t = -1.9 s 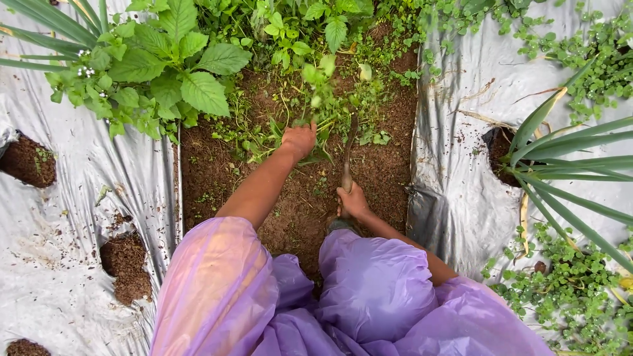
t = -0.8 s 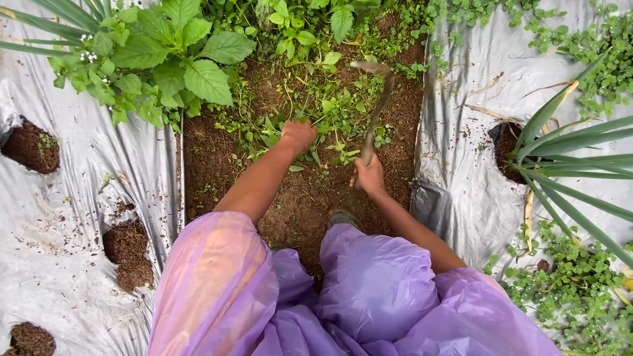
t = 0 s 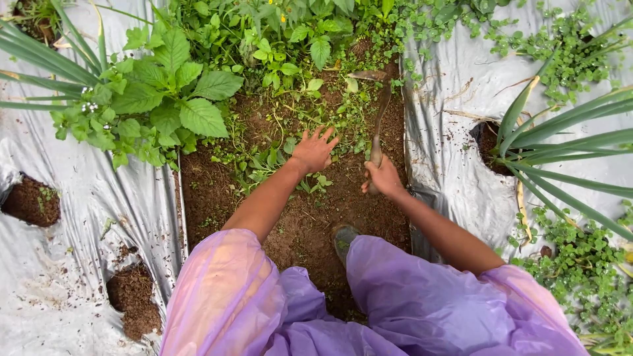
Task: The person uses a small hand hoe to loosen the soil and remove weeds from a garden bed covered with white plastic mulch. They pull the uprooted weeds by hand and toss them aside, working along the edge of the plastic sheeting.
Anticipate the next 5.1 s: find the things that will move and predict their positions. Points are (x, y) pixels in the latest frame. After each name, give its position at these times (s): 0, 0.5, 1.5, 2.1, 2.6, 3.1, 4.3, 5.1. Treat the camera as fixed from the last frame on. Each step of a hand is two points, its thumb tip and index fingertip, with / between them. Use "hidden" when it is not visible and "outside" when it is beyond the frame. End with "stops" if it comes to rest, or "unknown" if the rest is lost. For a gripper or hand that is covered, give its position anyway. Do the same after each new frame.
curved metal sickle with wooden handle: (380, 121) (416, 120) (373, 151) (390, 141) (389, 143) (409, 134) (368, 151) (350, 161)
left hand: (329, 156)/(338, 137) (346, 151)/(354, 130) (349, 145)/(359, 121) (345, 142)/(361, 116) (344, 141)/(352, 119) (338, 135)/(338, 126) (316, 151)/(317, 150) (324, 157)/(318, 140)
right hand: (367, 163)/(369, 163) (381, 155)/(383, 159) (359, 180)/(367, 181) (372, 176)/(387, 172) (373, 175)/(374, 176) (372, 166)/(374, 168) (348, 185)/(351, 184) (343, 196)/(344, 198)

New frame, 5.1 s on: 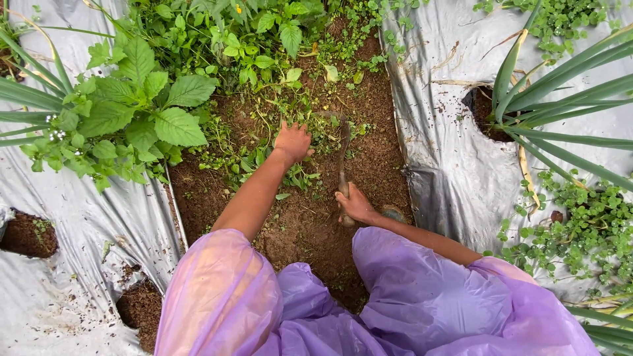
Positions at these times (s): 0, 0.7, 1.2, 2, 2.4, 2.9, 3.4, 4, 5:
curved metal sickle with wooden handle: (343, 153) (337, 164) (326, 176) (394, 139) (395, 138) (393, 133) (422, 71) stops
left hand: (315, 153)/(306, 136) (300, 158)/(297, 133) (296, 158)/(295, 136) (354, 136)/(369, 121) (354, 132)/(356, 130) (341, 123)/(342, 119) (357, 126)/(360, 111) (358, 115)/(359, 114) (339, 124)/(339, 123)
right hand: (341, 190)/(342, 192) (334, 200)/(338, 199) (325, 202)/(327, 200) (374, 179)/(376, 179) (376, 179)/(377, 180) (374, 175)/(379, 175) (419, 124)/(429, 120) stops

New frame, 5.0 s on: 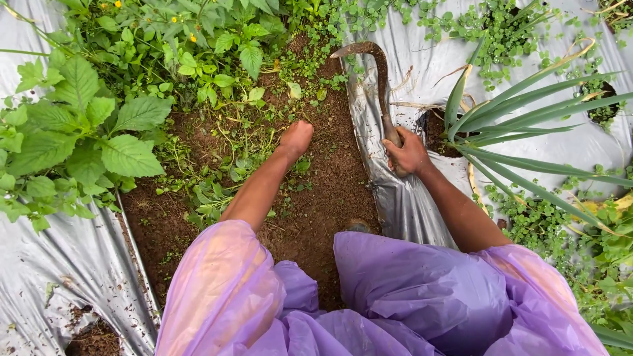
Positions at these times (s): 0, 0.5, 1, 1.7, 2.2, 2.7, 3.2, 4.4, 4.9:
left hand: (306, 141)/(306, 140) (275, 146)/(277, 143) (309, 143)/(313, 134) (322, 133)/(326, 130) (313, 129)/(318, 127) (309, 128)/(313, 125) (329, 140)/(326, 129) (324, 138)/(329, 135) (328, 138)/(331, 136)

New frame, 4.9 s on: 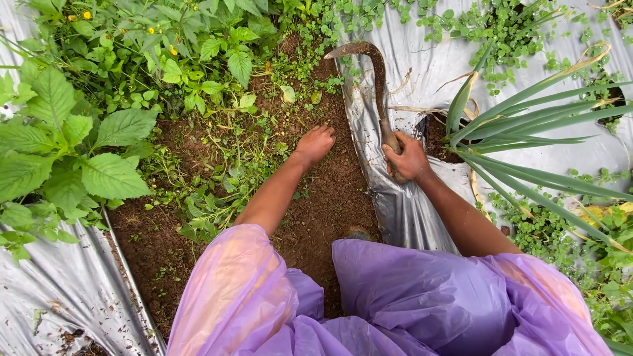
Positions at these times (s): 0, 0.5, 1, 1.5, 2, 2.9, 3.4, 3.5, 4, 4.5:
left hand: (326, 144)/(330, 142) (320, 142)/(322, 135) (327, 165)/(330, 147) (318, 142)/(323, 132) (336, 136)/(336, 127) (336, 147)/(338, 137) (327, 138)/(330, 131) (322, 136)/(324, 128) (323, 146)/(321, 132) (324, 147)/(328, 136)

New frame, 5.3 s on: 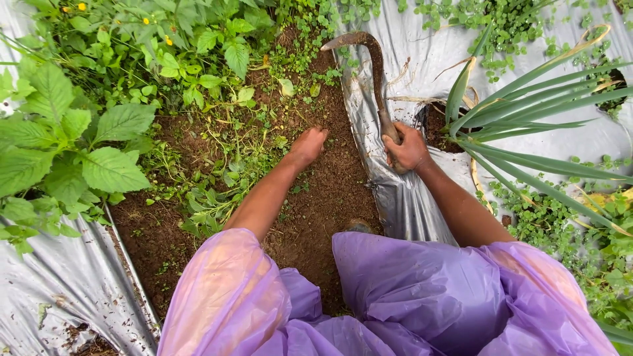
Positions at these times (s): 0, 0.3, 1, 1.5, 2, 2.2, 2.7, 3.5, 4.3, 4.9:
left hand: (319, 147)/(324, 135) (297, 158)/(304, 144) (306, 139)/(311, 127) (306, 133)/(306, 132) (301, 133)/(302, 132) (298, 134)/(301, 132) (288, 136)/(292, 133) (272, 141)/(273, 140) (276, 135)/(273, 129) (288, 113)/(295, 102)

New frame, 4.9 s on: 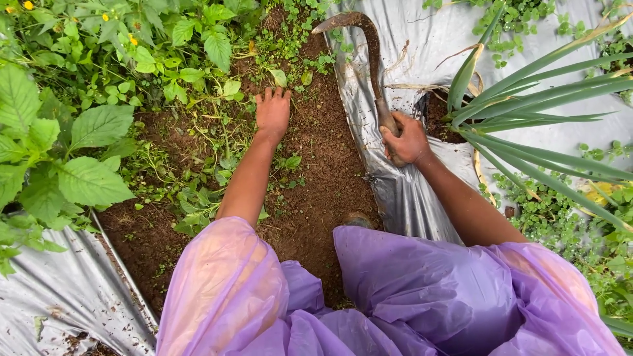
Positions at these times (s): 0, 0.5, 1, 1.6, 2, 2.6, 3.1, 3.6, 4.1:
left hand: (281, 107)/(289, 95) (280, 106)/(284, 104) (264, 130)/(268, 126) (277, 124)/(276, 108) (276, 121)/(276, 120) (268, 122)/(268, 121) (296, 137)/(297, 124) (285, 127)/(290, 122) (311, 121)/(309, 111)

